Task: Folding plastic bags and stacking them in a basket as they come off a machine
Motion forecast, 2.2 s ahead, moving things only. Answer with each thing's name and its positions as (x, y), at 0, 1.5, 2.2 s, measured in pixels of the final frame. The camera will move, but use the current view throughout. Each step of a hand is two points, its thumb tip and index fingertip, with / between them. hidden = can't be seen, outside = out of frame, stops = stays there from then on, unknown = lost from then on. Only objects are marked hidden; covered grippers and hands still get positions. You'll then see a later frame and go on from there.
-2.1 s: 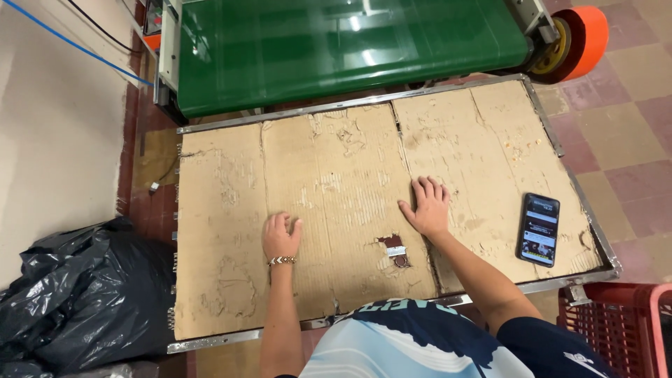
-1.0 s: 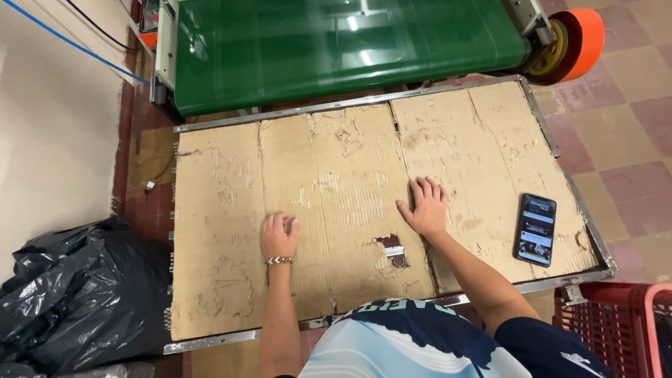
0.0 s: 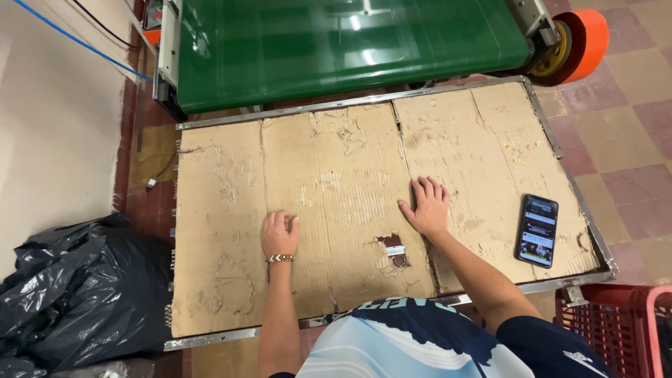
left hand: (297, 219)/(289, 217) (294, 219)/(290, 217) (325, 156)/(322, 155)

